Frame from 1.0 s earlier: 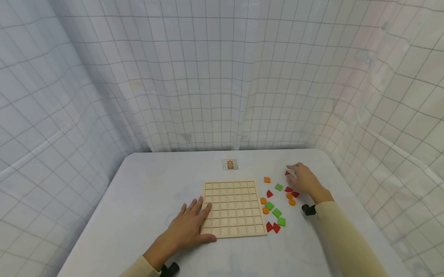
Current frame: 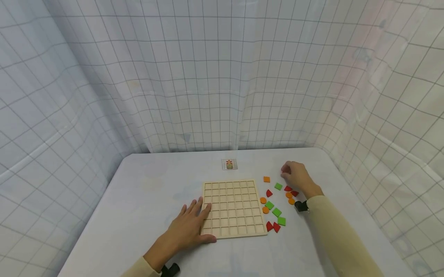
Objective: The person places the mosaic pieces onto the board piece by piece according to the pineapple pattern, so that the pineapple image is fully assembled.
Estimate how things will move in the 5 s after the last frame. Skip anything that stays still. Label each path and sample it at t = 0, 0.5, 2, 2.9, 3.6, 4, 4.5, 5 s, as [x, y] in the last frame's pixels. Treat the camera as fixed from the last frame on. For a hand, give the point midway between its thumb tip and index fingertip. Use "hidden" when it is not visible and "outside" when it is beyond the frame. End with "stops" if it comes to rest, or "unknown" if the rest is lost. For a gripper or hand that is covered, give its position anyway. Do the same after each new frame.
small red triangle tile: [284, 171] hidden [234, 187] [230, 193] stops
right hand: [274, 173] [267, 172] [227, 184] [222, 191] [223, 193] [226, 191] [243, 181] [257, 179]

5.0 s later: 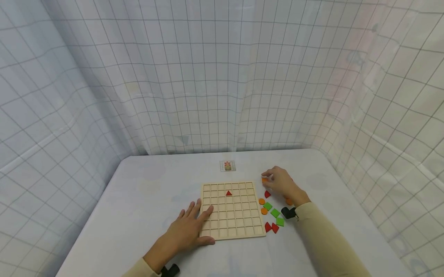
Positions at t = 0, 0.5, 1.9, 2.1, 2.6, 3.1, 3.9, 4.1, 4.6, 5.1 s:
orange square tile: [265, 180] [264, 181] [243, 188] [239, 191] [235, 196] [232, 197] [230, 200] stops
right hand: [255, 180] [256, 182] [235, 189] [231, 191] [227, 197] [225, 199] [224, 200] [222, 200] [221, 201] [237, 191]

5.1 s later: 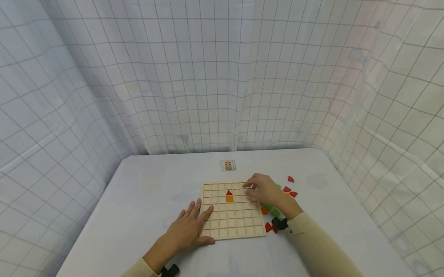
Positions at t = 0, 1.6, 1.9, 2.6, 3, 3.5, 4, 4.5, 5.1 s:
red quarter-circle tile: [287, 189] [287, 189] [287, 189] [286, 188] [286, 187] [282, 183] [264, 185] [246, 191] [240, 197]
right hand: [237, 190] [272, 189] [271, 189] [276, 189] [277, 190] [272, 185] [255, 185] [239, 191] [232, 195]

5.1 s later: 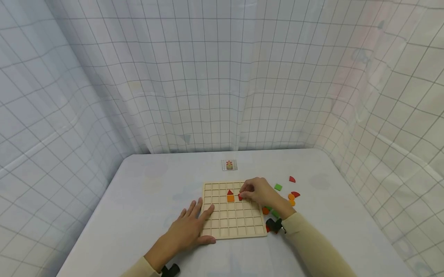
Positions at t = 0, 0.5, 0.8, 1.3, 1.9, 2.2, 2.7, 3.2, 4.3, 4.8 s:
right hand: [233, 195] [232, 196] [232, 196] [231, 196] [232, 193] [238, 190] [250, 186] [260, 184] [270, 185] [274, 184]

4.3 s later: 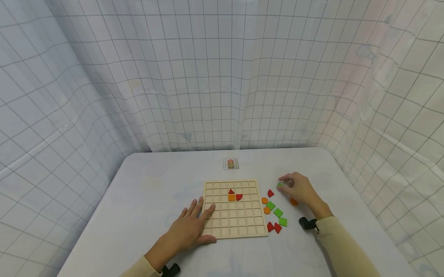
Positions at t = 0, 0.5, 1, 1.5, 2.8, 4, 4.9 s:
red quarter-circle tile: hidden hidden [295, 178] [294, 178] [277, 176] [239, 185] [225, 198]
right hand: [271, 185] [276, 183] [285, 178] [284, 181] [266, 177] [230, 187] [217, 199]

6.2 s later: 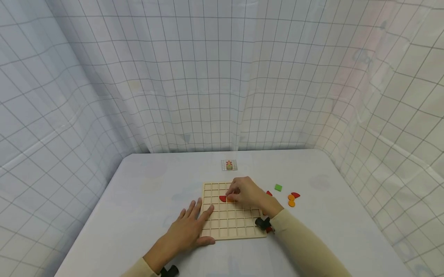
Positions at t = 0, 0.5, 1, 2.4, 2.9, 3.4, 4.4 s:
orange round tile: [263, 202] [263, 202] [263, 202] [263, 202] [264, 201] [260, 197] [241, 203]
right hand: [219, 197] [230, 192] [244, 193] [255, 202] [256, 202] [253, 199] [233, 204]

